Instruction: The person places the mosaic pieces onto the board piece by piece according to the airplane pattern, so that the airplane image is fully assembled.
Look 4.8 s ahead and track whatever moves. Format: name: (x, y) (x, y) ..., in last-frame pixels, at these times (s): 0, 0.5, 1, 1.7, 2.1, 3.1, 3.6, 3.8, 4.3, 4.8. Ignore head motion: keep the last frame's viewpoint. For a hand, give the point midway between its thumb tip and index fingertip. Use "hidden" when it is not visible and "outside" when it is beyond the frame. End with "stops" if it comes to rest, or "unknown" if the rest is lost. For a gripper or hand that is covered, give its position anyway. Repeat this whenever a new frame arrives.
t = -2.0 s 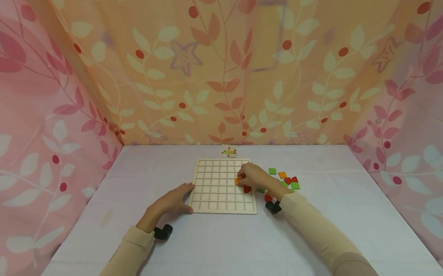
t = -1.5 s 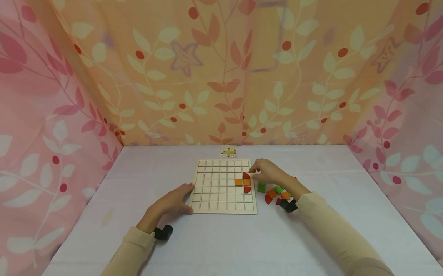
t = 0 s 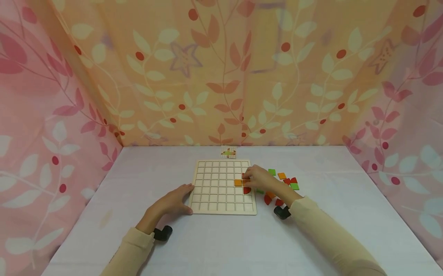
right hand: (242, 184) (237, 185) (242, 184) (266, 190) (271, 196) (269, 196) (269, 197) (269, 196) (268, 195) (265, 192)

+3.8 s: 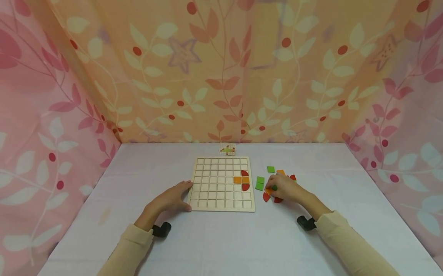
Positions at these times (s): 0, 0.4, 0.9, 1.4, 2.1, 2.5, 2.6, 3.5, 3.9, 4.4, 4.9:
orange square tile: (269, 191) (269, 190) (266, 186) (256, 184) (241, 185) (237, 187) stops
right hand: (267, 194) (267, 193) (264, 190) (253, 186) (239, 187) (236, 189) (235, 190) (235, 190) (237, 188) (252, 177) (263, 171)

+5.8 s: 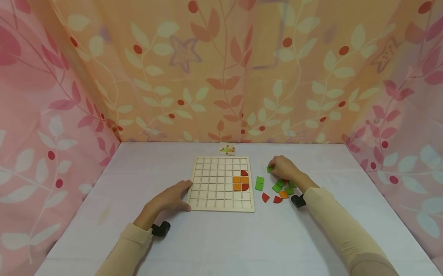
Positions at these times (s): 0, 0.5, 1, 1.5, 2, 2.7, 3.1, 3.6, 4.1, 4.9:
green square tile: (270, 169) (270, 169) (270, 169) (270, 169) (270, 169) (251, 171) (240, 174) (231, 177) (229, 179) (229, 180)
right hand: (270, 171) (269, 170) (269, 170) (269, 170) (269, 171) (250, 173) (238, 176) (230, 180) (226, 181) (235, 175)

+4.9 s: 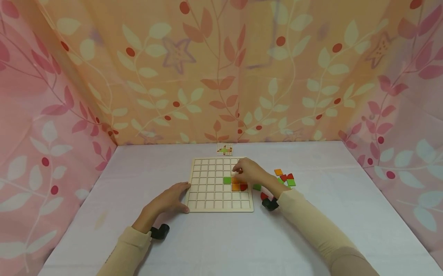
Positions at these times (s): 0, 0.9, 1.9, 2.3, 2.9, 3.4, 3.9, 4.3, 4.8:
green square tile: hidden (258, 181) (262, 179) (262, 178) (256, 177) (248, 177) (240, 179) (234, 180) (229, 184)
right hand: (233, 176) (257, 180) (262, 182) (262, 181) (255, 179) (246, 178) (238, 180) (233, 182) (227, 187)

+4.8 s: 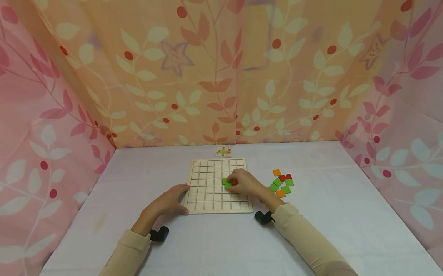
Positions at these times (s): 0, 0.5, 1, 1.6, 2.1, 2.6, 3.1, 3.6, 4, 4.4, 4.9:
green square tile: hidden hidden hidden hidden hidden (256, 185) (255, 187) (255, 186) (255, 186) (253, 183) (246, 179)
right hand: (226, 188) (224, 190) (225, 190) (236, 185) (246, 185) (250, 187) (253, 188) (253, 188) (253, 188) (251, 185) (243, 179)

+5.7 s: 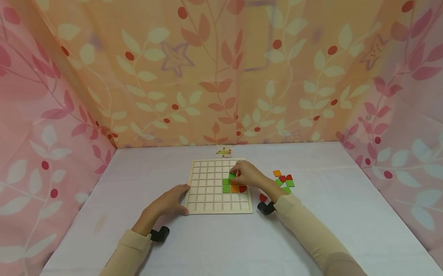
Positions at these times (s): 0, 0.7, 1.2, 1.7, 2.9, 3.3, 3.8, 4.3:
green square tile: (232, 176) (222, 177) (217, 181) stops
right hand: (230, 178) (220, 180) (215, 183) (215, 184) (224, 174) (237, 173) (252, 175) (265, 180)

